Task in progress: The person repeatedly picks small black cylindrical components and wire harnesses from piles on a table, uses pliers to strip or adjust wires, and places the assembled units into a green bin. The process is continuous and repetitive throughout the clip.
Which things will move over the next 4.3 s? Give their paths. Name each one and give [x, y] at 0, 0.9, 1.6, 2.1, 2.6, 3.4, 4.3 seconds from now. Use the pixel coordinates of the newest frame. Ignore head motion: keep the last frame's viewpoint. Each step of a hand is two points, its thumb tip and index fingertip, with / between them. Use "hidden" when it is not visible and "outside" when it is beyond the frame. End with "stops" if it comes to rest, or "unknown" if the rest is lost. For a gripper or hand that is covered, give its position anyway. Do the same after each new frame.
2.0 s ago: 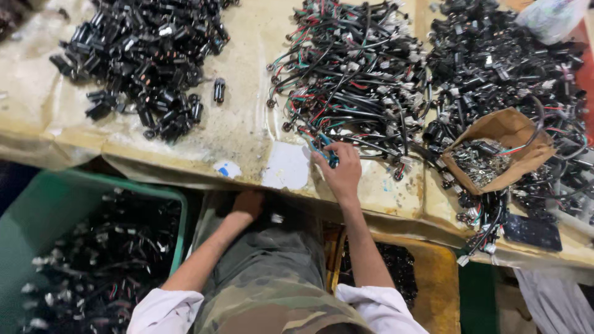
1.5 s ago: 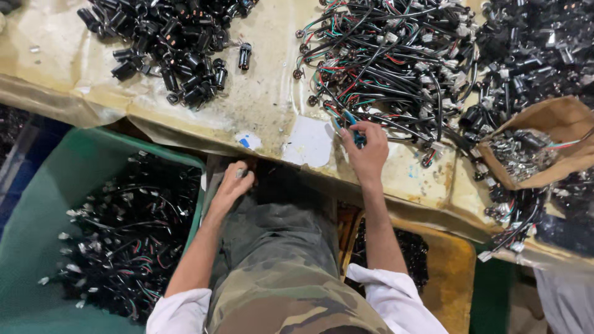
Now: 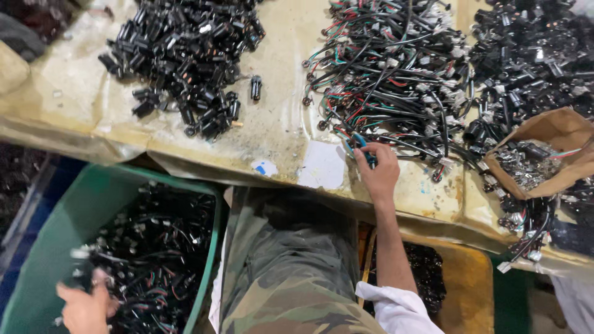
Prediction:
blue-handled pliers: [360, 148] [369, 160] [369, 164] [350, 165] [346, 164] [339, 163] [349, 174]
pile of black cylindrical components: [190, 56] [187, 28] [211, 34] [212, 28] [216, 37] stops
left hand: [103, 272]/[69, 286] [259, 115]/[223, 73] [185, 63]/[164, 45] [256, 67]/[242, 65] [369, 78]/[365, 73] [380, 68]/[373, 59] [340, 94]/[332, 84]
right hand: [356, 151]/[364, 151] [366, 167]/[377, 150] [364, 163]/[373, 152] [352, 165]/[363, 154] [355, 169]/[361, 151] [333, 166]/[357, 144] [477, 131]/[482, 120]

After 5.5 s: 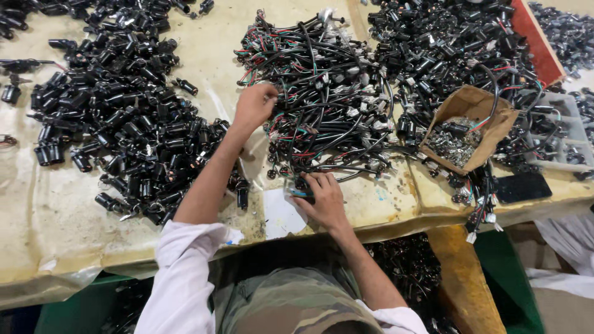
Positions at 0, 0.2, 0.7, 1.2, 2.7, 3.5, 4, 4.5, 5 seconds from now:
blue-handled pliers: [304, 190] [304, 192] [318, 188] [337, 204] [321, 192] [318, 188] [336, 187] [315, 185] [308, 181]
pile of wire harnesses: [317, 100] [318, 102] [325, 95] [320, 99] [321, 101] [323, 99] [327, 106] [330, 99] [327, 106]
left hand: [278, 103]/[278, 97] [284, 135]/[278, 130] [267, 54]/[267, 45] [335, 118]/[338, 108] [335, 89]/[345, 58] [269, 82]/[251, 76] [335, 89]/[345, 75] [333, 25]/[307, 7] [334, 49]/[317, 36]
right hand: [294, 200]/[304, 175] [295, 200]/[304, 176] [317, 183]/[324, 177] [324, 183]/[338, 186] [313, 184]/[323, 183] [313, 181]/[323, 182] [328, 183]/[340, 179] [315, 180]/[325, 170] [306, 175]/[313, 165]

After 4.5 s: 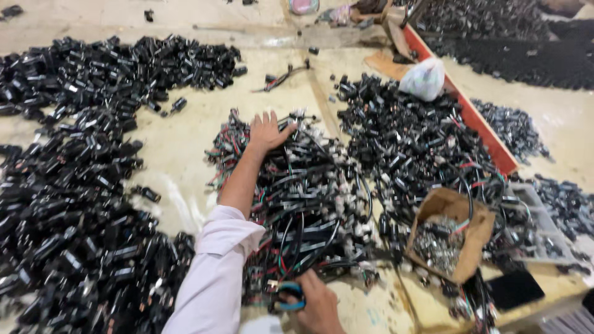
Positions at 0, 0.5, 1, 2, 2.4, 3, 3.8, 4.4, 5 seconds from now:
blue-handled pliers: [288, 294] [277, 291] [281, 304] [289, 298] [286, 292] [279, 327] [346, 229] [272, 306] outside
pile of black cylindrical components: [79, 237] [79, 237] [79, 237] [75, 272] [36, 310] [23, 332] outside stops
pile of wire harnesses: [297, 199] [294, 209] [292, 251] [275, 261] stops
left hand: [296, 126]/[270, 109] [298, 148]/[281, 134] [297, 178]/[280, 159] [115, 246]/[96, 231] [237, 291]/[207, 236] [209, 322]/[198, 274] outside outside/[209, 323] outside
right hand: [286, 297]/[297, 283] [275, 294]/[283, 280] [272, 300]/[283, 294] [279, 298]/[289, 291] [276, 294]/[287, 287] [259, 314]/[270, 307] [325, 221]/[329, 208] [281, 310]/[273, 298] outside

